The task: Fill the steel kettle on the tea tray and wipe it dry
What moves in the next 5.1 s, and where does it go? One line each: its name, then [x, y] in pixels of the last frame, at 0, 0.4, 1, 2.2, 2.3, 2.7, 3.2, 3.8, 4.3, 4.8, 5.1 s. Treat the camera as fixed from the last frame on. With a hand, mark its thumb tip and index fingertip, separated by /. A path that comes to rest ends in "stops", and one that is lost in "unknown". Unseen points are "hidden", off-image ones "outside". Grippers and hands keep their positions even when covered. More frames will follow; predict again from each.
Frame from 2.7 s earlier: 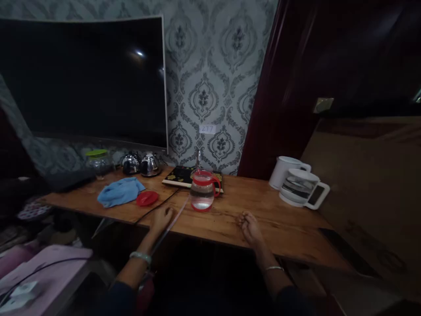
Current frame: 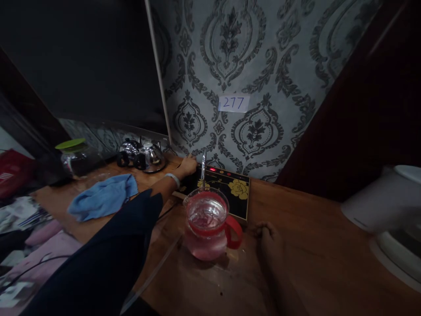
red plastic lid: [125, 219] [125, 219] [125, 219] [133, 223] [130, 228] [130, 252] [153, 263] [250, 248] [244, 247] [239, 248] [234, 242]
glass pitcher with red handle: [207, 227] [207, 227] [207, 227] [207, 227] [207, 227] [206, 231] [212, 251] [232, 288] [233, 296] [232, 306] [229, 295]

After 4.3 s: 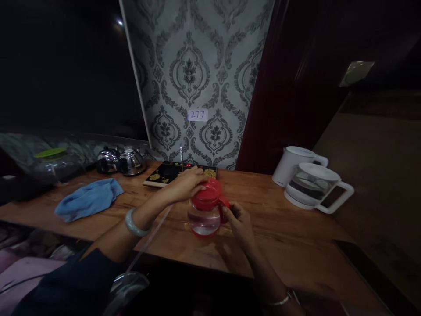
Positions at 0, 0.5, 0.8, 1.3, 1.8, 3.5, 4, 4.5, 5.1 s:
red plastic lid: [208, 190] [204, 188] [202, 190] [202, 189] [204, 187] [251, 167] [260, 158] [266, 151] [270, 148]
glass pitcher with red handle: [205, 215] [203, 215] [202, 216] [202, 215] [204, 213] [248, 188] [256, 177] [262, 168] [265, 165]
left hand: [205, 187]/[208, 186] [184, 192]/[183, 177] [200, 211]/[188, 182] [204, 204]/[194, 180] [200, 215]/[188, 189] [245, 200]/[234, 180] unknown
right hand: [223, 207]/[222, 210] [223, 190]/[220, 184] [208, 189]/[205, 183] [208, 187]/[208, 185] [222, 189]/[218, 179] [254, 202]/[254, 193] [267, 202]/[263, 197] stops

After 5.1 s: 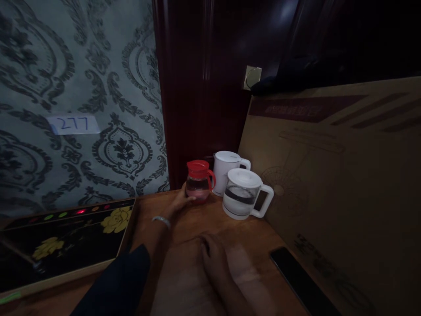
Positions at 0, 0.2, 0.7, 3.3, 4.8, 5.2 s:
blue cloth: hidden hidden hidden hidden [172, 310] [189, 243]
left hand: [196, 198]/[191, 179] [196, 197]/[191, 178] [197, 195]/[192, 177] outside [192, 313]/[190, 257] [193, 245]/[196, 223]

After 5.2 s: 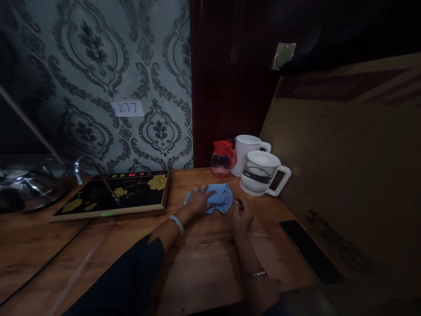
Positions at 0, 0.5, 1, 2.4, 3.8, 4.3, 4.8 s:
blue cloth: [212, 198] [198, 179] [223, 219] [129, 249] [194, 180] [237, 207] [241, 247]
left hand: [213, 207]/[215, 192] [204, 187]/[200, 176] [233, 238]/[238, 218] [113, 287]/[101, 260] unknown
right hand: [237, 202]/[234, 198] [236, 201]/[232, 198] [243, 207]/[239, 203] [107, 283]/[110, 249] [189, 186]/[190, 177] [228, 212]/[231, 198] [232, 262]/[232, 236]

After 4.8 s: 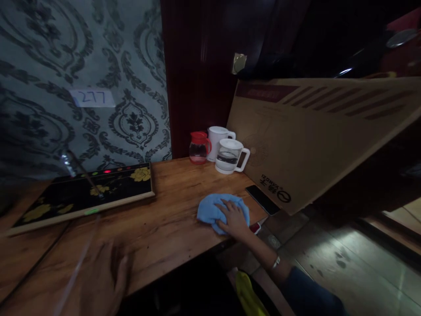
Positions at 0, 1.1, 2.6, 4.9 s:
blue cloth: [222, 212] [119, 240] [118, 241] outside
left hand: [126, 260]/[117, 241] [119, 279]/[105, 258] outside outside/[63, 291]
right hand: [217, 223]/[215, 206] [114, 268]/[103, 248] [127, 251]/[118, 232] outside/[102, 302]

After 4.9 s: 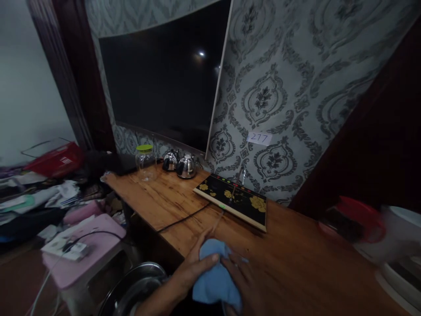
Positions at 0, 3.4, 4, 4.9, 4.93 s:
blue cloth: [216, 274] [196, 200] stops
steel kettle: [187, 167] hidden [232, 232] [242, 230] [243, 231]
right hand: [224, 300]/[218, 263] [263, 279]/[260, 262] [267, 278]/[262, 262] [259, 250]/[258, 233] [261, 249]/[258, 232]

